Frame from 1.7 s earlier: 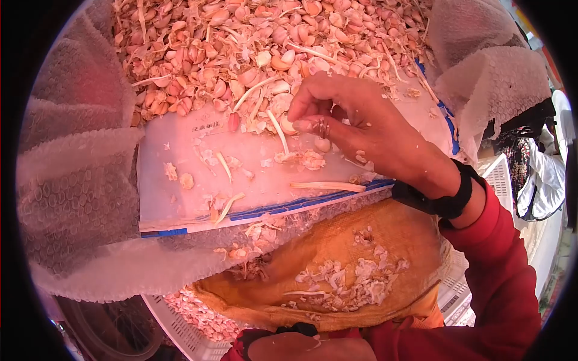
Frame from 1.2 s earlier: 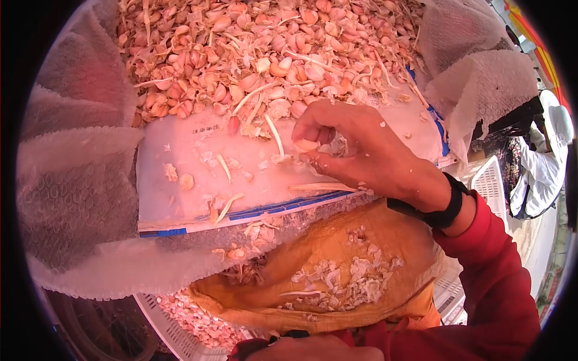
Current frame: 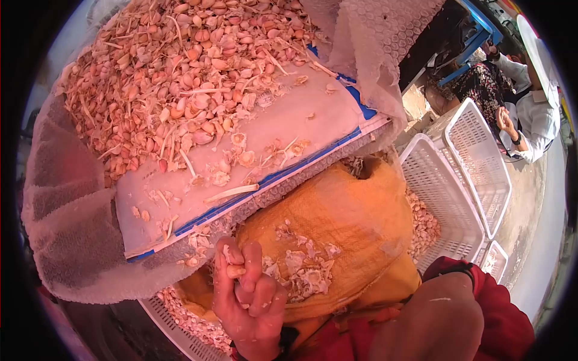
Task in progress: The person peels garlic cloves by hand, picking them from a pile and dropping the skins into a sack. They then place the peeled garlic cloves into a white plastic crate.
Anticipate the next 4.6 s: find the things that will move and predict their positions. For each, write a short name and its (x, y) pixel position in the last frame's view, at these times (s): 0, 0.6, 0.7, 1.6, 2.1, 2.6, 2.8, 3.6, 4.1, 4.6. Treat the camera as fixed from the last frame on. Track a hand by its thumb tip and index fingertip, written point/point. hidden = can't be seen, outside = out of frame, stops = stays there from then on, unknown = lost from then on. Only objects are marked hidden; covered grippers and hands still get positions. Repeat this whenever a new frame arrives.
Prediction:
pale garlic clove: (235, 271) (217, 254) (208, 262) (195, 252) (205, 248) (204, 242) (208, 242) (195, 226) (190, 251) hidden
garlic clove with loose skin: (224, 166) (224, 166) (224, 166) (227, 183) (234, 244) (226, 246) (224, 247) (217, 249) (216, 268) hidden
slender pink garlic clove: hidden hidden hidden (215, 130) (215, 130) (215, 130) (215, 130) (216, 125) (201, 164) (178, 295)
left hand: (215, 254)/(228, 263) (205, 231)/(216, 247) (199, 234)/(211, 254) (185, 226)/(194, 243) (201, 221)/(211, 230) (201, 216)/(207, 228) (202, 215)/(211, 225) (190, 207)/(195, 220) (179, 224)/(188, 223) (144, 306)/(152, 296)

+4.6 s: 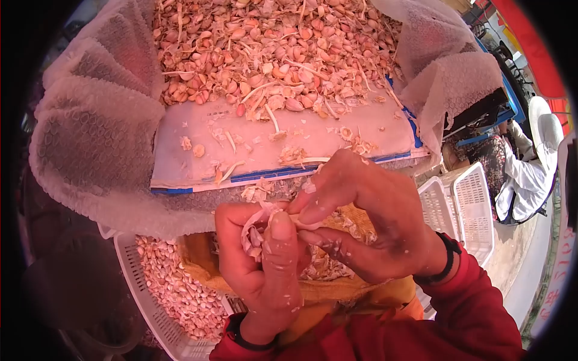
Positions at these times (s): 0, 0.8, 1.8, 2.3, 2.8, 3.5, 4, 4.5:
slender pink garlic clove: (302, 221) (260, 226) hidden hidden hidden hidden hidden hidden
small yellowish garlic clove: hidden hidden (321, 111) (225, 241) hidden hidden hidden hidden
tan garlic clove: hidden hidden hidden (321, 86) (306, 98) (336, 187) (320, 183) (304, 179)
left hand: (281, 218)/(273, 215) (245, 198)/(259, 196) (188, 243)/(187, 235) (191, 240)/(206, 235) (119, 218)/(107, 212) (308, 182)/(311, 188) (404, 349)/(400, 341) (260, 187)/(278, 198)
right hand: (308, 231)/(309, 220) (284, 239)/(271, 228) (327, 115)/(323, 106) (306, 184)/(316, 164) (312, 104)/(298, 95) (330, 205)/(333, 178) (317, 106)/(314, 101) (291, 106)/(287, 95)

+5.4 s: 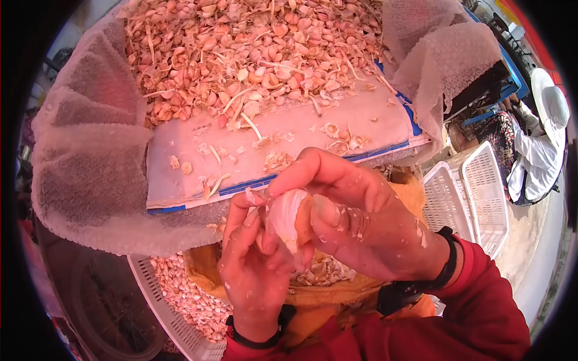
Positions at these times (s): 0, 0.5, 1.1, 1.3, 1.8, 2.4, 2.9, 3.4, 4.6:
tan garlic clove: hidden hidden (250, 192) (248, 190) (248, 170) hidden hidden hidden hidden
large pink garlic clove: (290, 217) hidden hidden hidden hidden (246, 198) (250, 221) (266, 242) hidden
plump garlic clove: hidden hidden (267, 75) (267, 75) (267, 75) (271, 80) (275, 84) hidden (275, 290)
left hand: (247, 214)/(255, 198) (251, 209)/(254, 202) (258, 190)/(274, 183) (260, 189)/(281, 185) (254, 168)/(276, 168) (245, 174)/(250, 185) (245, 191)/(253, 206) (262, 207)/(272, 226) (256, 277)/(255, 250)
right hand: (349, 199)/(276, 190) outside (416, 316)/(418, 302) (410, 313)/(410, 296) (320, 255)/(303, 235) (281, 81)/(263, 69) (271, 103)/(262, 88) outside (274, 267)/(281, 264)

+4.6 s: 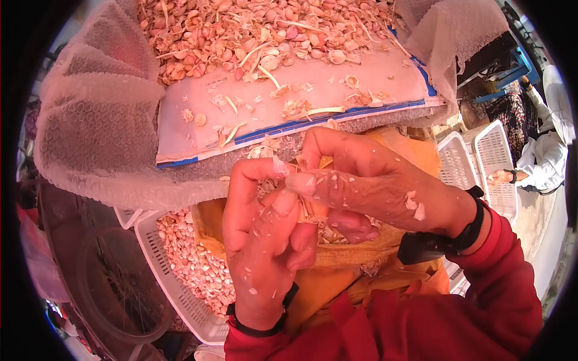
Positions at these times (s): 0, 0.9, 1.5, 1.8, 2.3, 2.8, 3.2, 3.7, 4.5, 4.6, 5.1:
plump garlic clove: (309, 204) (174, 274) (159, 300) hidden hidden hidden hidden hidden hidden hidden hidden
small garlic clove: hidden hidden hidden hidden (236, 64) (239, 87) (321, 105) hidden hidden hidden (269, 143)
whitish garlic clove: hidden hidden hidden hidden hidden (271, 56) (271, 56) (271, 56) (268, 60) (270, 58) (358, 54)
left hand: (282, 199)/(280, 172) (123, 275)/(125, 246) (157, 299)/(151, 293) (137, 282)/(145, 276) (154, 233)/(174, 233) (186, 136)/(212, 123) (308, 116)/(302, 105) (450, 284)/(457, 246) (300, 206)/(327, 163) (260, 162)/(283, 137) (250, 142)/(265, 139)
right hand: (305, 181)/(310, 186) (187, 261)/(197, 263) (160, 292)/(161, 291) (176, 274)/(162, 258) (243, 66)/(237, 66) (250, 91)/(246, 79) (323, 145)/(349, 110) (334, 40)/(333, 41) (282, 59)/(269, 53) (284, 58)/(272, 51) (402, 70)/(339, 70)

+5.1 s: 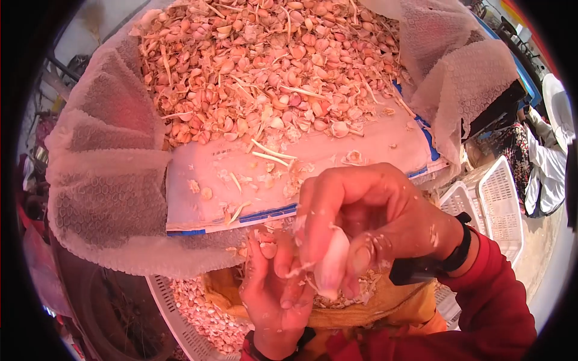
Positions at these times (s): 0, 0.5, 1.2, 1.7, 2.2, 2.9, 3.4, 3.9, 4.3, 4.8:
small garlic clove: (268, 249) (329, 255) (289, 219) (291, 227) hidden hidden hidden hidden hidden hidden
whitish garlic clove: (332, 262) (305, 242) (291, 231) (295, 239) (329, 279) (355, 270) (317, 241) (308, 245) (313, 242) (323, 246)
papery garlic clove: (340, 129) (340, 129) (343, 135) (345, 138) (448, 311) (345, 247) (313, 225) (304, 230) (310, 227) (319, 232)
left hand: (251, 246)/(264, 248) (307, 241)/(326, 246) (283, 200)/(293, 208) (286, 208)/(295, 215) (322, 234)/(336, 250) (348, 230)/(362, 243) (305, 201)/(319, 206) (298, 208)/(307, 212) (302, 206)/(312, 210) (311, 207)/(323, 212)
right hand: (365, 289)/(317, 260) outside (339, 158)/(337, 132) (347, 151)/(339, 134) (448, 321)/(397, 312) (309, 336)/(274, 311) (358, 120)/(349, 102) (365, 136)/(354, 119) (357, 135)/(350, 130) (361, 135)/(352, 127)

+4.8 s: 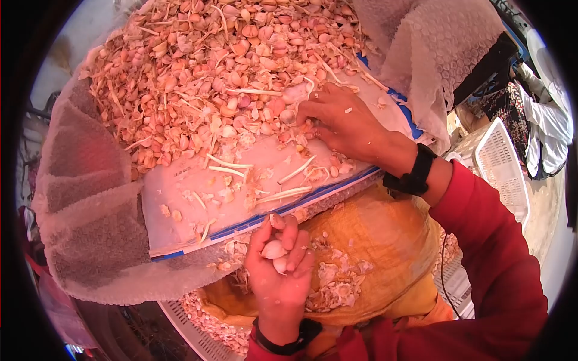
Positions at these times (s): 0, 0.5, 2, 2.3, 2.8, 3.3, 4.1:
whitish garlic clove: (281, 264) (286, 261) (289, 270) (294, 275) (289, 268) (275, 254) (287, 274)
papery garlic clove: (274, 250) (274, 245) (279, 252) (283, 256) (277, 247) (265, 237) (273, 255)
pink garlic clove: (307, 128) (266, 238) (282, 237) (286, 241) (276, 231) (266, 222) hidden
garlic clove with flaky husk: hidden hidden (316, 109) (316, 109) (316, 109) (321, 105) (410, 200)
left hand: (266, 222)/(276, 227) (256, 217)/(275, 212) (265, 221)/(282, 235) (268, 225)/(286, 241) (261, 219)/(278, 226) (257, 210)/(268, 225) (263, 221)/(277, 237)
right hand: (320, 126)/(306, 119) (320, 178)/(311, 155) (307, 181)/(302, 178) (288, 133)/(278, 130) (287, 209)/(272, 201) (329, 103)/(318, 99) (452, 193)/(347, 198)

